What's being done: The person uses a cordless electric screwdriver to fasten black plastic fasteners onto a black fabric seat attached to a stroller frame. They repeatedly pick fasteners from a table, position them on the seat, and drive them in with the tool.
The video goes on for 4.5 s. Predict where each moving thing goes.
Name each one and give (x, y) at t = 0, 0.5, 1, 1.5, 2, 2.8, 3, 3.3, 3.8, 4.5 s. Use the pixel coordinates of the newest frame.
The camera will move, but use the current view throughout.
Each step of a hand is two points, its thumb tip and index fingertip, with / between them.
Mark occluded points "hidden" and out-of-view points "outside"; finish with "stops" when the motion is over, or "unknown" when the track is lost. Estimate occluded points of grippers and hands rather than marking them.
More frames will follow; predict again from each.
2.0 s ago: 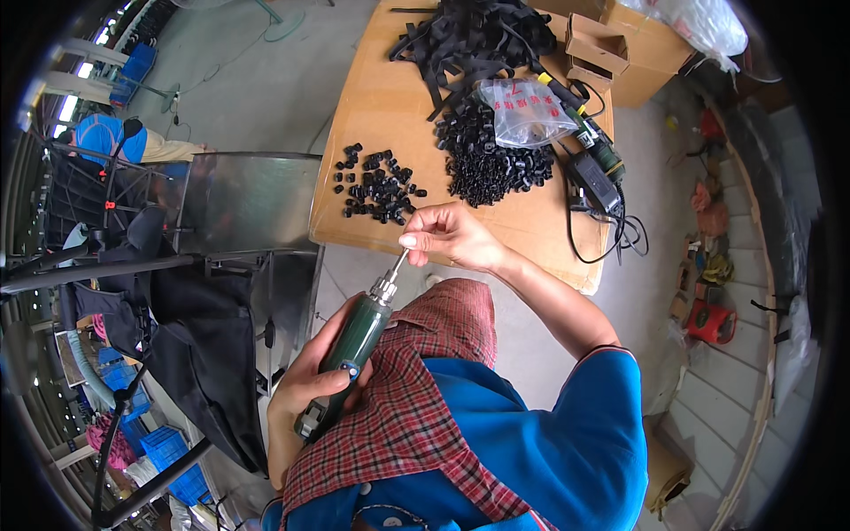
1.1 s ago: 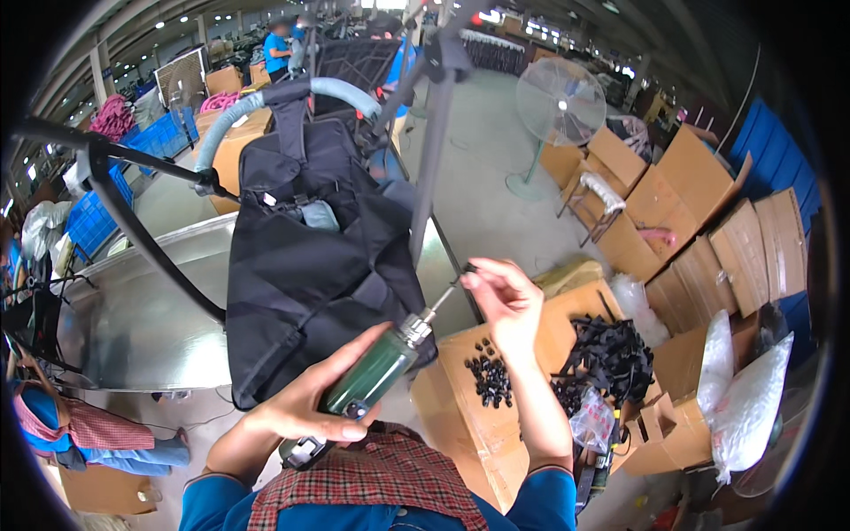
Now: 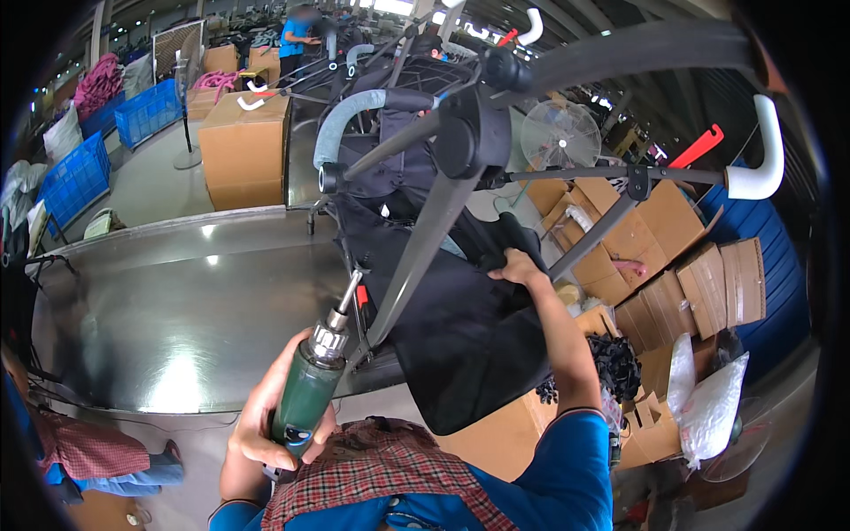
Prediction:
green electric screwdriver: (307, 392) (290, 365) (305, 348) (367, 309) (402, 311) (526, 417) (551, 414) (563, 411) (561, 410) (430, 419)
black stroller with fabric seat: (445, 265) (427, 234) (416, 230) (430, 227) (430, 225) (441, 277) stops
small black plastic fastener: (363, 268) (331, 224) (336, 205) (430, 160) (447, 153) hidden hidden hidden hidden hidden
small black plastic fastener: hidden hidden hidden hidden hidden hidden hidden hidden (592, 329) (506, 310)
left hand: (296, 465)/(312, 326) (276, 439)/(294, 297) (308, 409)/(304, 283) (399, 377)/(366, 240) (435, 367)/(397, 239) (520, 476)/(523, 371) (563, 455)/(539, 383) (579, 437)/(550, 382) (569, 455)/(561, 370) (440, 481)/(437, 361)
right hand: (490, 277)/(503, 254) (450, 159)/(444, 141) (414, 176)/(413, 131) (443, 154)/(436, 119) (447, 171)/(436, 122) (584, 327)/(580, 320) (559, 382)/(559, 378) (547, 371)/(549, 370) (600, 321)/(591, 324) (516, 296)/(503, 299)

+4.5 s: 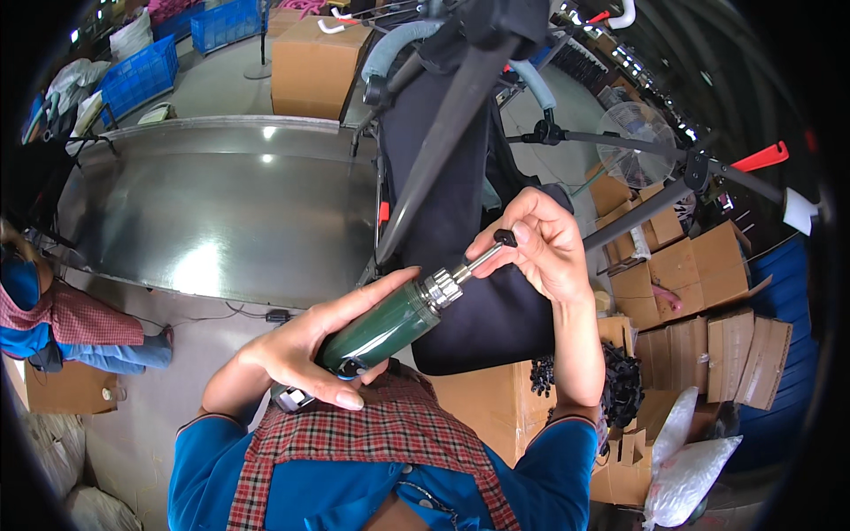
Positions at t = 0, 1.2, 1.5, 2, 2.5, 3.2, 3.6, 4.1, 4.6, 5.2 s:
green electric screwdriver: (379, 332) (368, 184) (371, 182) (389, 187) (296, 351) (303, 337) (344, 299) (360, 283) (352, 315) (401, 345)
black stroller with fabric seat: (465, 199) (462, 160) (456, 158) (480, 164) (433, 180) (91, 141) stops
black stroller with fabric seat: hidden hidden hidden hidden (496, 28) (496, 28) (496, 28) (497, 37) (519, 118) (498, 185)
small black plastic fastener: (505, 238) (430, 68) (430, 68) hidden hidden hidden hidden hidden hidden hidden
left hand: (361, 409)/(412, 273) (390, 236)/(383, 130) (398, 231)/(381, 127) (402, 220)/(398, 132) (307, 332)/(281, 311) (314, 338)/(301, 325) (355, 295)/(339, 295) (377, 265)/(357, 274) (362, 320)/(349, 308) (405, 359)/(402, 331)
right hand: (520, 223)/(506, 226) (455, 70)/(443, 40) (452, 72)/(442, 42) (456, 85)/(449, 49) (519, 224)/(504, 223) (279, 189)/(272, 179) (439, 145)/(442, 161) (479, 86)/(475, 97) (437, 225)/(445, 229) (516, 364)/(529, 353)

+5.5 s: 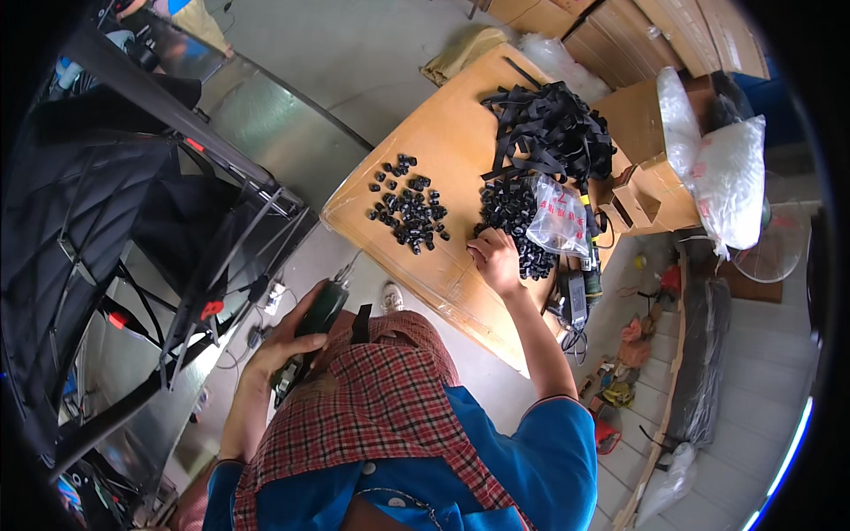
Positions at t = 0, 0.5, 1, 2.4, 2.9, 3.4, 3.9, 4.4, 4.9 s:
green electric screwdriver: (316, 323) (370, 322) (377, 335) (280, 379) (205, 421) (195, 430) (205, 426) (169, 376) (161, 344)
black stroller with fabric seat: (113, 212) (113, 212) (113, 212) (113, 212) (113, 212) (113, 212) (113, 212) (102, 207) (91, 215)
small black plastic fastener: hidden hidden hidden (321, 240) (171, 331) (136, 355) (145, 352) hidden hidden
left hand: (324, 345)/(327, 292) (391, 352)/(384, 284) (400, 372)/(390, 287) (294, 423)/(280, 322) (223, 465)/(191, 370) (219, 477)/(174, 385) (227, 465)/(184, 385) (174, 382)/(150, 344) (164, 335)/(140, 328)
right hand: (474, 252)/(474, 246) (461, 248)/(464, 241) (439, 254)/(435, 253) (332, 234)/(312, 227) (172, 318)/(159, 327) (134, 285)/(121, 269) (104, 295)/(140, 282) (122, 281)/(134, 268) (117, 278)/(112, 274)

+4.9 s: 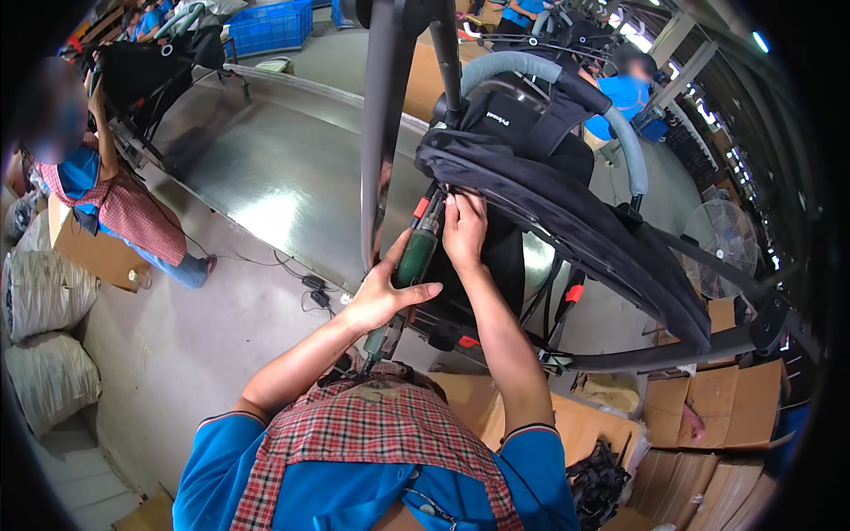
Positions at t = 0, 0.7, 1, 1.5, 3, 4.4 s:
green electric screwdriver: (409, 269) (418, 259) (418, 249) (396, 293) (479, 458) (473, 467)
black stroller with fabric seat: (531, 192) (535, 191) (535, 183) (538, 210) stops
left hand: (438, 290)/(408, 232) (436, 287)/(414, 226) (433, 275)/(415, 215) (396, 326)/(421, 261) (468, 485)/(495, 447) (458, 491)/(495, 460)
right hand: (449, 198)/(449, 189) (452, 195)/(451, 197) (455, 186)/(454, 195) (474, 285)/(481, 281) (514, 482)/(517, 481) (511, 480)/(513, 473)

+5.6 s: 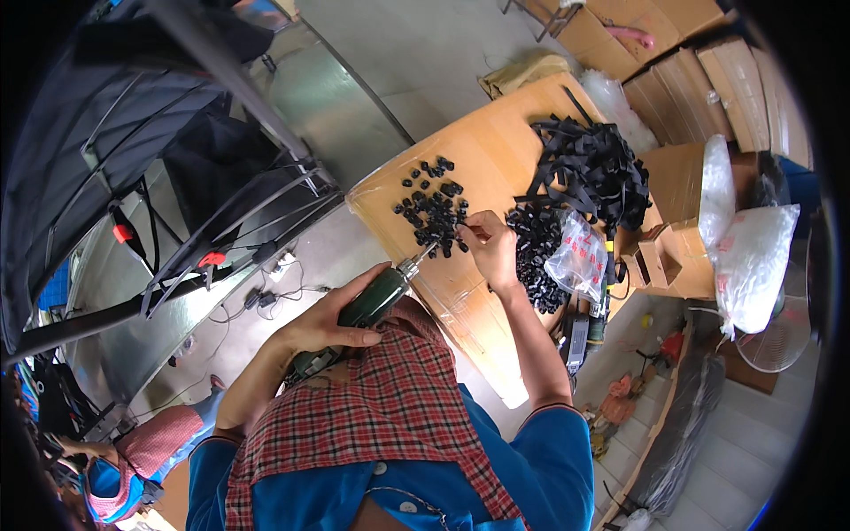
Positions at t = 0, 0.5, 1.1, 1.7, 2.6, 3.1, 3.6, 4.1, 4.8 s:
green electric screwdriver: (368, 303) (289, 305) (201, 306) (202, 290) (216, 206) (222, 193) (227, 188) (230, 189) (236, 184)
black stroller with fabric seat: (126, 153) (126, 153) (126, 153) (126, 153) (152, 133) (157, 135) (151, 137) (162, 129) (159, 127)
small black plastic fastener: (461, 227) (364, 204) (201, 199) (190, 185) hidden hidden hidden hidden hidden
left hand: (381, 345)/(386, 266) (305, 348)/(303, 257) (205, 346)/(204, 249) (209, 318)/(197, 240) (235, 208)/(211, 163) (244, 196)/(214, 155) (249, 190)/(218, 155) (256, 190)/(219, 156) (262, 187)/(222, 156)
right hand: (463, 229)/(468, 223) (368, 215)/(365, 199) (306, 88)/(268, 92) (255, 94)/(251, 86) (264, 96)/(253, 84) (258, 101)/(255, 86) (258, 96)/(254, 92) (275, 97)/(276, 91) (263, 88)/(268, 84)

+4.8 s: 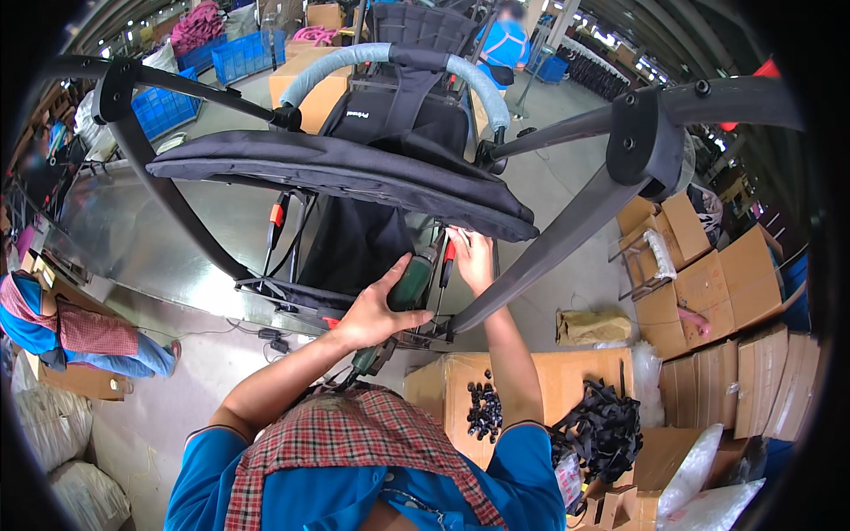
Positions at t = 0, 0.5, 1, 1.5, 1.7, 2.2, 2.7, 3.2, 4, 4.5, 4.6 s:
green electric screwdriver: (405, 292) (405, 293) (410, 289) (414, 289) (418, 288) (146, 290) (266, 254) (222, 308) (344, 457) (292, 434) (273, 423)
black stroller with fabric seat: (372, 179) (370, 176) (368, 176) (369, 174) (368, 173) (355, 189) (344, 168) (357, 257) stops
small black plastic fastener: hidden hidden hidden hidden hidden hidden hidden hidden (507, 385) (413, 369) (391, 363)
left hand: (429, 317)/(405, 259) (428, 317)/(403, 259) (427, 311)/(412, 254) (431, 302)/(422, 253) (436, 300)/(424, 252) (145, 287)/(161, 255) (293, 208)/(298, 227) (245, 267)/(256, 263) (314, 496)/(378, 417) (282, 488)/(325, 387) (259, 477)/(306, 379)
right hand: (452, 231)/(455, 230) (452, 232)/(454, 228) (451, 228)/(454, 223) (457, 222)/(458, 218) (461, 222)/(462, 218) (456, 246)/(453, 249) (464, 224)/(460, 233) (500, 288)/(497, 288) (515, 388)/(511, 381) (418, 369)/(412, 363) (393, 361)/(392, 358)

